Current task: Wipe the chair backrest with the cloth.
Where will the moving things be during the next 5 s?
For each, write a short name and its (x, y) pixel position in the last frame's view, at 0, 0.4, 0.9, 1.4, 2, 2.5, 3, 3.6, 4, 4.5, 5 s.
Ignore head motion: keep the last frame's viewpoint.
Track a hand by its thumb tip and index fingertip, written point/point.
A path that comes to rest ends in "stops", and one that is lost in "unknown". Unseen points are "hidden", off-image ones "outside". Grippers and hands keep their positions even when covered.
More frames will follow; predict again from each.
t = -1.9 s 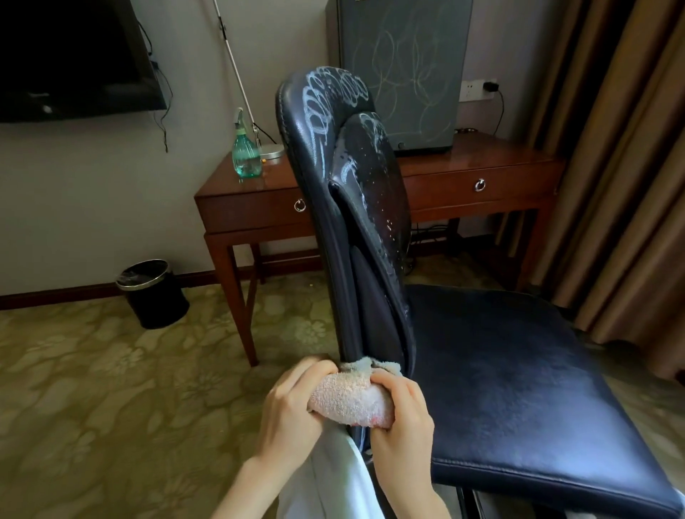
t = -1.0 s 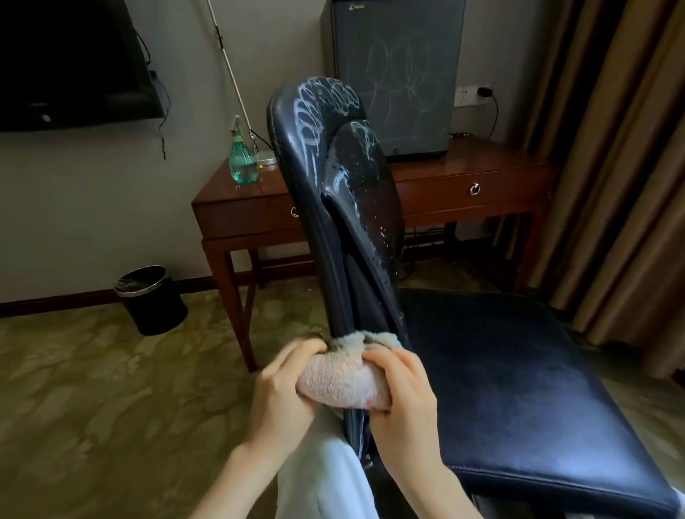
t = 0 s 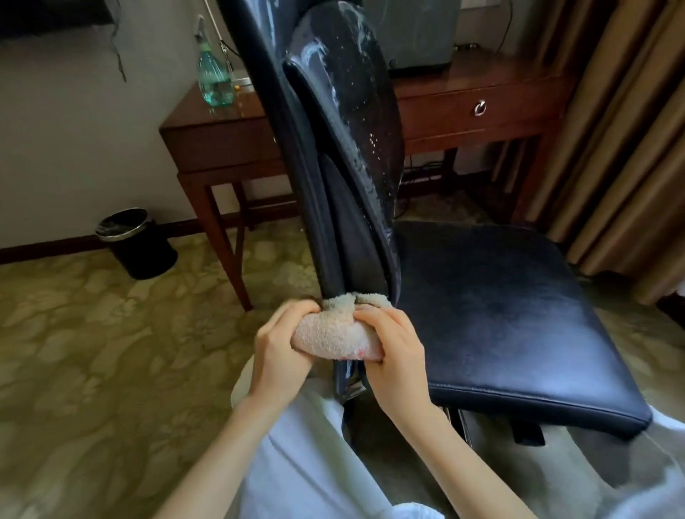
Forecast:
pale terry cloth with pink marks: (338, 331) (332, 354) (318, 322) (323, 354) (314, 340) (310, 338) (294, 317) (304, 325) (300, 327) (284, 264) (300, 295)
left hand: (307, 336)/(320, 312) (302, 361)/(323, 332) (302, 309)/(303, 298) (310, 350)/(314, 336) (296, 337)/(308, 325) (298, 334)/(308, 318) (272, 313)/(286, 299) (302, 321)/(308, 306) (296, 321)/(303, 307) (283, 249)/(288, 239) (297, 288)/(299, 275)
right hand: (365, 340)/(354, 311) (358, 362)/(344, 339) (342, 335)/(338, 308) (341, 370)/(336, 340) (332, 357)/(325, 331) (326, 356)/(321, 335) (318, 340)/(315, 308) (317, 349)/(313, 329) (307, 354)/(311, 328) (306, 282)/(304, 263) (317, 320)/(316, 288)

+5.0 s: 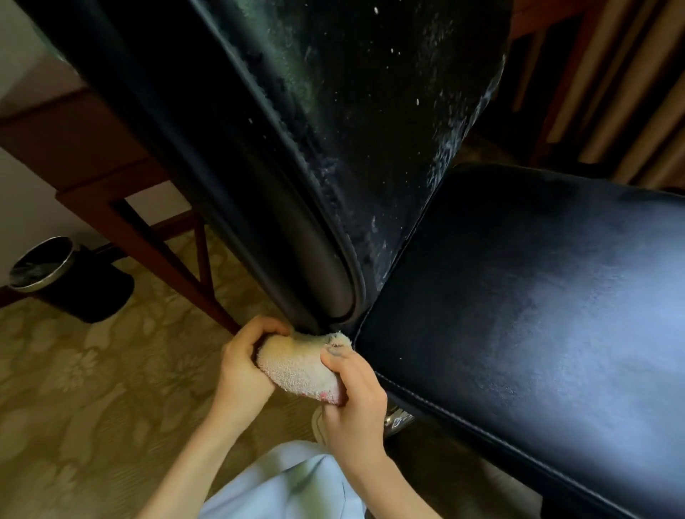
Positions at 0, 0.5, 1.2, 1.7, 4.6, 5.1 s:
pale terry cloth with pink marks: (301, 366) (310, 373) outside (444, 448) hidden hidden
left hand: (293, 356)/(292, 334) (299, 370)/(304, 346) outside (412, 463)/(413, 428) unknown
right hand: (338, 394)/(325, 349) (342, 402)/(326, 369) outside (475, 441)/(444, 399) unknown

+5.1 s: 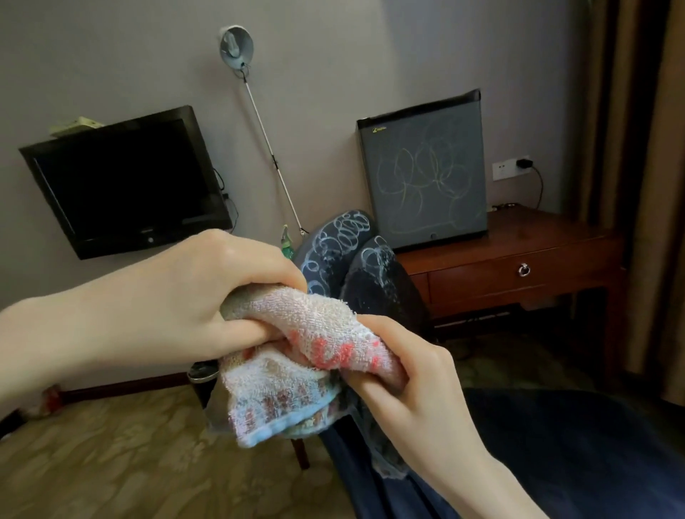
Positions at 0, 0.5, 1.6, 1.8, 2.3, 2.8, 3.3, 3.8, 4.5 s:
pale terry cloth with pink marks: (303, 355) (300, 325) (283, 321) (300, 257) (290, 281) (289, 310) (347, 212) (330, 232) (323, 240)
right hand: (348, 363)/(332, 321) (345, 332)/(330, 298) (329, 326)/(311, 287) (339, 264)/(322, 237) (333, 289)/(316, 253) (339, 309)/(320, 277) (367, 221)/(363, 206) (357, 248)/(350, 227) (351, 255)/(340, 235)

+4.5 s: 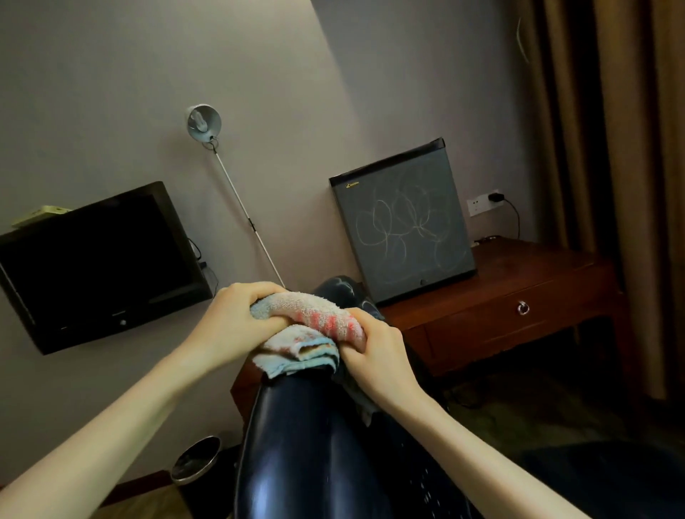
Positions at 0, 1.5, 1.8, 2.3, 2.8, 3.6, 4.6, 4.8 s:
pale terry cloth with pink marks: (305, 332) outside (397, 500) (320, 334) (328, 309) (349, 295) (362, 397) (345, 485)
left hand: (291, 323)/(302, 308) outside/(451, 518) (364, 471)/(389, 445) (307, 320)/(311, 308) (326, 299)/(328, 289) (341, 283)/(345, 274) (358, 360)/(376, 359) (322, 437)/(340, 445)
right hand: (340, 344)/(323, 322) outside/(439, 468) (456, 491)/(411, 421) (346, 336)/(335, 313) (357, 316)/(344, 299) (373, 301)/(362, 287) (389, 419)/(375, 378) outside/(354, 441)

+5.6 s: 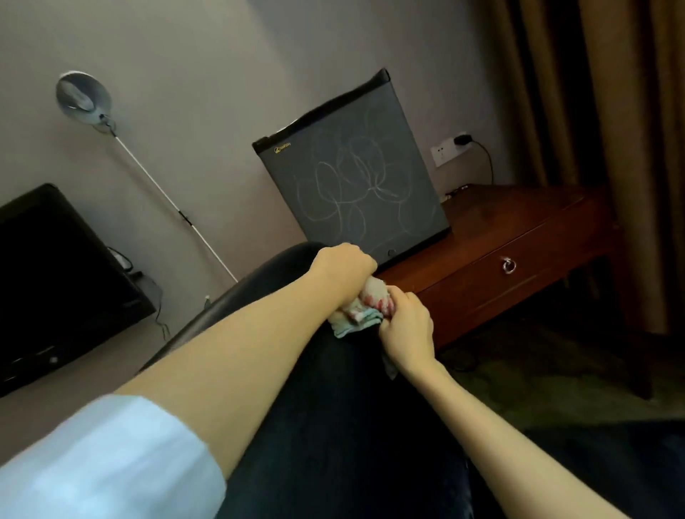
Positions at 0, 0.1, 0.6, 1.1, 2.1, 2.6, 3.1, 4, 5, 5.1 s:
pale terry cloth with pink marks: (364, 306) (374, 298) (339, 476) outside (374, 311) outside outside (441, 372) outside outside
left hand: (351, 275)/(363, 269) (360, 268)/(373, 260) (324, 400)/(348, 399) outside (356, 288)/(369, 281) outside outside (427, 342)/(432, 333) outside outside
right hand: (385, 312)/(382, 294) (393, 302)/(389, 285) (319, 518)/(332, 453) outside (380, 326)/(384, 310) outside outside (443, 381)/(441, 357) outside outside

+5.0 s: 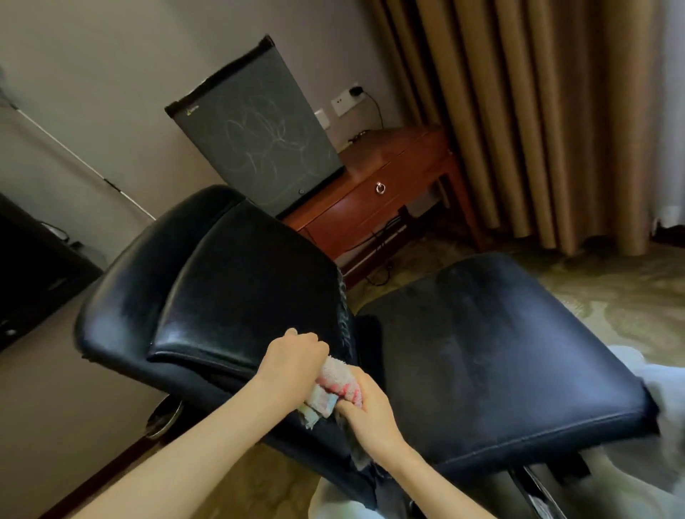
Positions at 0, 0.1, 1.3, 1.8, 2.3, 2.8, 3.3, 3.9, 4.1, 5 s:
pale terry cloth with pink marks: (332, 388) (331, 402) (350, 277) (356, 362) (379, 428) (328, 322) (338, 288) (378, 435) (383, 434) (193, 347)
left hand: (304, 358)/(319, 348) (303, 374)/(319, 364) (339, 257)/(343, 251) (342, 334)/(345, 328) (354, 398)/(366, 388) (347, 331)/(346, 319) (353, 294)/(352, 291) (362, 388)/(363, 391) (364, 386)/(368, 387) (142, 332)/(160, 302)
right hand: (335, 399)/(328, 367) (339, 407)/(331, 377) (343, 275)/(347, 267) (343, 360)/(345, 347) (373, 431)/(369, 404) (352, 351)/(344, 355) (349, 318)/(350, 309) (371, 413)/(363, 411) (371, 421)/(369, 416) (215, 353)/(200, 315)

